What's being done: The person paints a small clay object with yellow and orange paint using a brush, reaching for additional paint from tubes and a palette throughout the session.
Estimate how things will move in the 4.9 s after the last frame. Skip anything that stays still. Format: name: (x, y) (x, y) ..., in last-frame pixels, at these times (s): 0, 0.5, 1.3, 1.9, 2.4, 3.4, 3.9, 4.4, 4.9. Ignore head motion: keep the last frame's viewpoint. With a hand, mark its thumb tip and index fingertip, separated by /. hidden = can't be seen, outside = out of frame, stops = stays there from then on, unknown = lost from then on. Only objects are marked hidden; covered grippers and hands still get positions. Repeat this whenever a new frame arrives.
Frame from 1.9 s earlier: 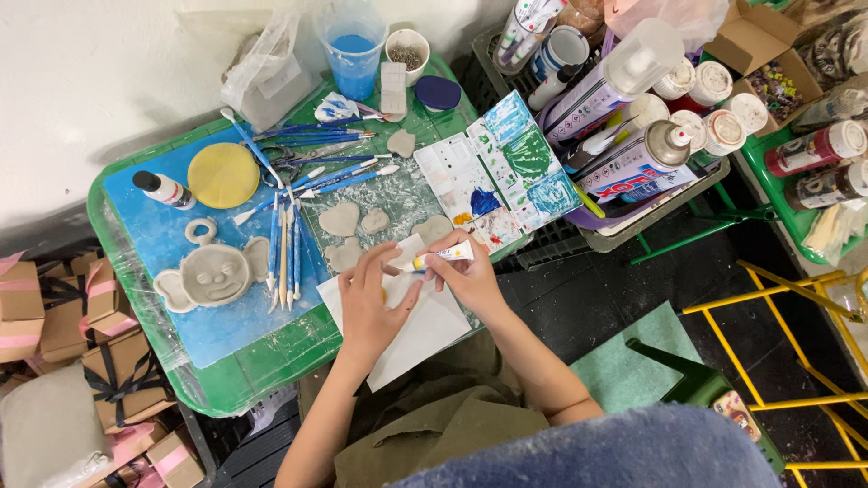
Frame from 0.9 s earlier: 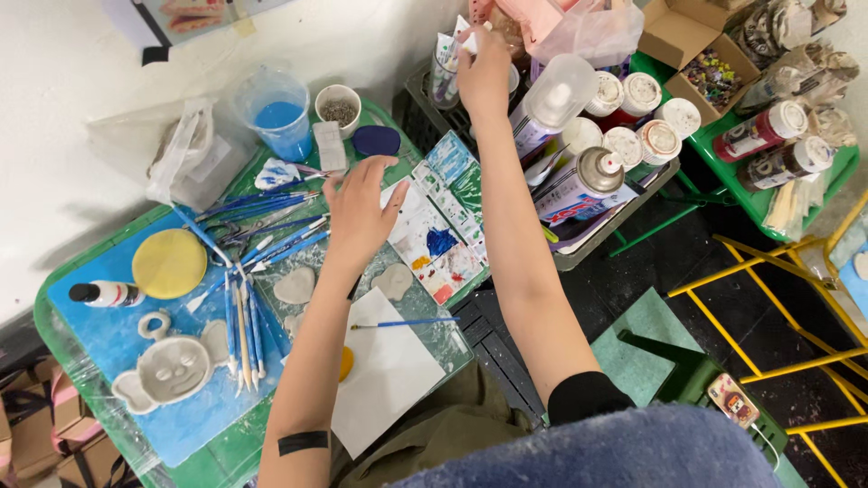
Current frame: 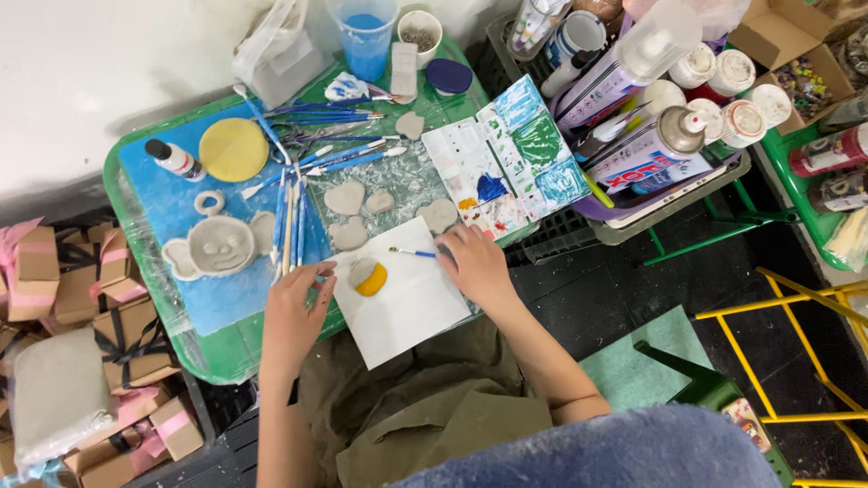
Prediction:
thin blue-handled paintbrush: (431, 255) (444, 239) (519, 205) (516, 216) (514, 218) (517, 211) (510, 208) (520, 211) (502, 228)
small clay piece half painted yellow: (368, 277) (368, 277) (365, 280) (362, 287) (372, 294) (370, 272) (380, 270) (394, 269) (389, 271)
white sheet of paper: (397, 293) (397, 293) (397, 293) (397, 293) (403, 298) (390, 316) stops
left hand: (335, 281)/(333, 265) (355, 273)/(354, 258) (346, 282)/(347, 261) (338, 277)/(343, 268) (349, 291)/(347, 275) (350, 273)/(353, 257) (358, 267)/(360, 260) (374, 270)/(374, 263) (370, 272)/(369, 264)
right hand: (438, 258)/(438, 244) (447, 246)/(452, 240) (506, 200)/(496, 195) (499, 203)/(484, 211) (499, 206)/(485, 212) (507, 202)/(502, 210) (502, 198)/(495, 205) (512, 200)/(503, 206) (489, 213)/(484, 217)

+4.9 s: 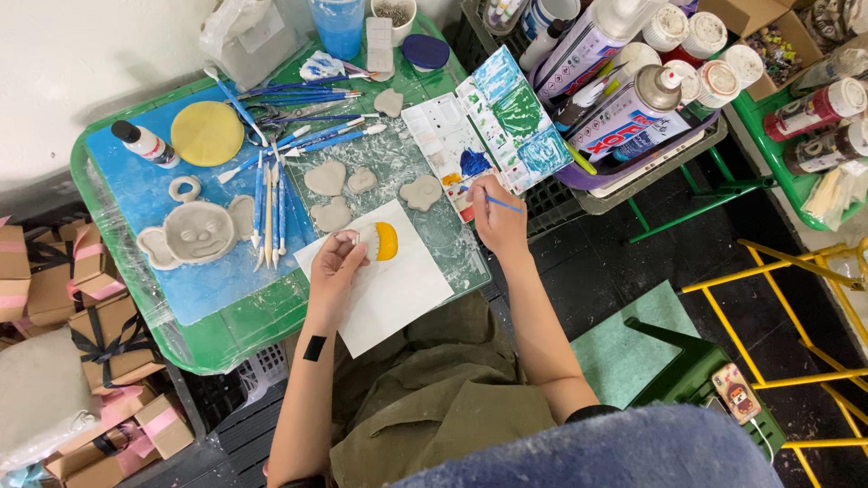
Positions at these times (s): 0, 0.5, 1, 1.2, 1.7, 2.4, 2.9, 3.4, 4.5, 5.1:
thin blue-handled paintbrush: (494, 201) (516, 180) (499, 170) (521, 173) (499, 170) (515, 171) (515, 167) (452, 261) (438, 260) (451, 226)
left hand: (361, 246)/(361, 239) (354, 246)/(353, 236) (351, 246)/(350, 235) (351, 246)/(349, 234) (350, 247)/(347, 235) (347, 245)/(346, 234) (346, 245)/(345, 234) (345, 247)/(342, 237) stops
right hand: (480, 185)/(475, 190) (504, 170)/(495, 173) (510, 157)/(499, 168) (516, 161)/(506, 168) (507, 163)/(501, 169) (497, 169)/(501, 170) (503, 161)/(505, 166) (431, 247)/(432, 243) (418, 252)/(413, 249) (439, 222)/(429, 226)

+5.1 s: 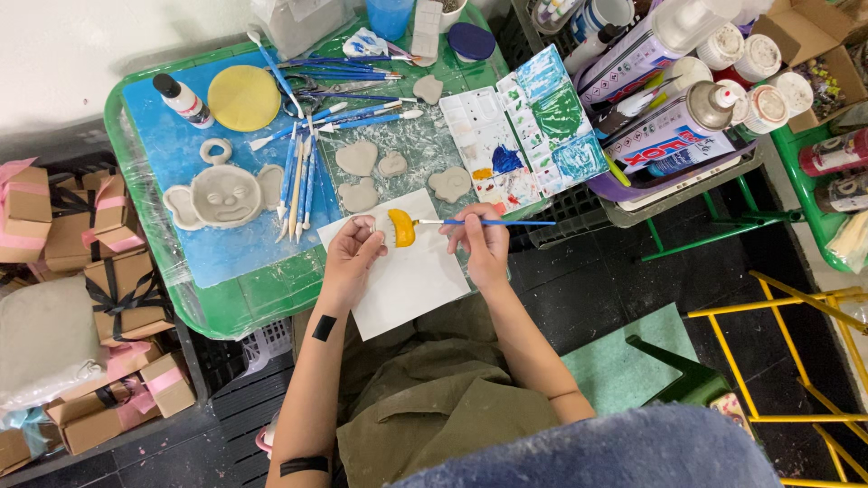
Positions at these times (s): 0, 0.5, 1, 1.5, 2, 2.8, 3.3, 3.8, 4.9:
thin blue-handled paintbrush: (483, 222) (488, 224) (481, 240) (464, 260) (462, 261) (456, 278) (462, 266) (463, 263) (474, 246)
left hand: (378, 234)/(376, 224) (379, 235)/(378, 225) (369, 231)/(368, 221) (362, 227)/(365, 219) (363, 230)/(365, 221) (363, 231)/(364, 221) (366, 232)/(367, 222) (371, 234)/(370, 225) (375, 236)/(371, 226)
right hand: (472, 217)/(461, 220) (477, 218)/(467, 221) (458, 233)/(465, 229) (434, 245)/(444, 243) (432, 246)/(441, 244) (425, 262)/(434, 260) (424, 252)/(428, 251) (426, 249)/(430, 250) (439, 232)/(442, 233)

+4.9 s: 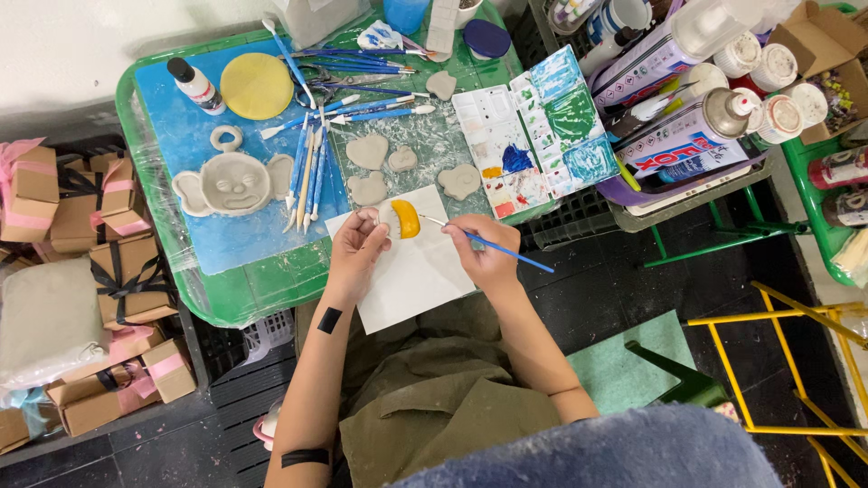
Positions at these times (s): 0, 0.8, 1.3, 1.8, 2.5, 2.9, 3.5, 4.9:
thin blue-handled paintbrush: (484, 241) (479, 245) (474, 270) (459, 276) (468, 260) (465, 259) (470, 260) (474, 256)
right hand: (449, 225)/(451, 227) (440, 229)/(451, 229) (446, 250)/(449, 247) (435, 258)/(436, 256) (440, 244)/(436, 244) (435, 242)/(431, 243) (440, 240)/(440, 240) (444, 233)/(444, 235)

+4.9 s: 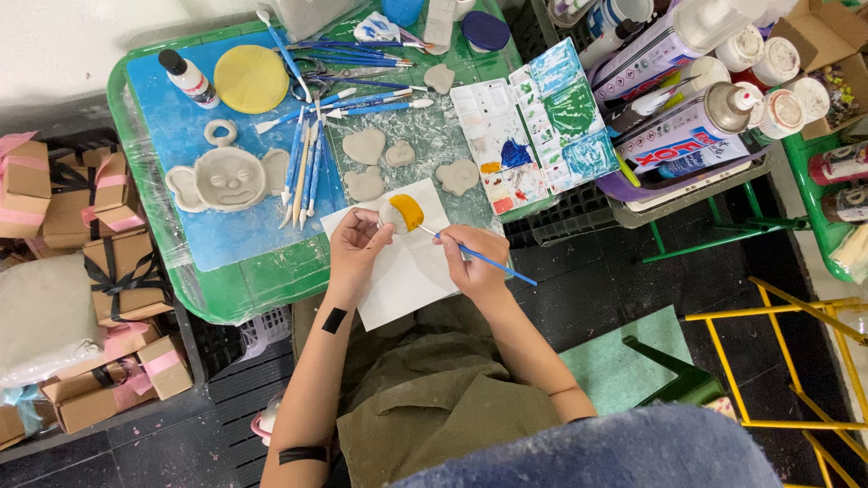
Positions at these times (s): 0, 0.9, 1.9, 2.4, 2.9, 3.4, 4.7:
thin blue-handled paintbrush: (475, 255) (469, 245) (479, 244) (482, 238) (557, 172) (538, 166) (495, 213)
right hand: (445, 232)/(445, 234) (439, 228)/(440, 230) (450, 228)/(448, 228) (458, 223)/(449, 218) (534, 159)/(531, 162) (521, 157)/(518, 163) (460, 207)/(463, 210)

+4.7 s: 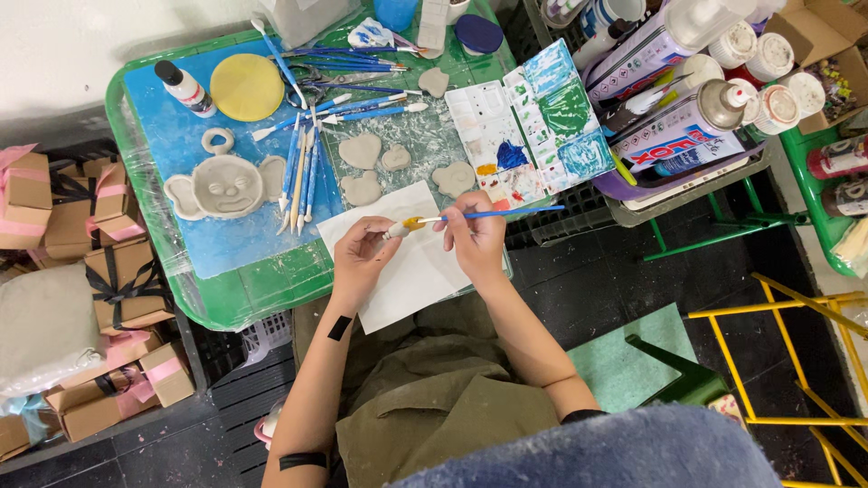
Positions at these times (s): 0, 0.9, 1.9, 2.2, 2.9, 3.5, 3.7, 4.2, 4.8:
right hand: (453, 209)/(456, 212) (453, 198)/(453, 205) (460, 198)/(458, 206) (466, 199)/(463, 204) (470, 200)/(464, 208) (443, 206)/(442, 209) (452, 205)/(451, 209) (439, 209)/(439, 213) (446, 204)/(446, 209)

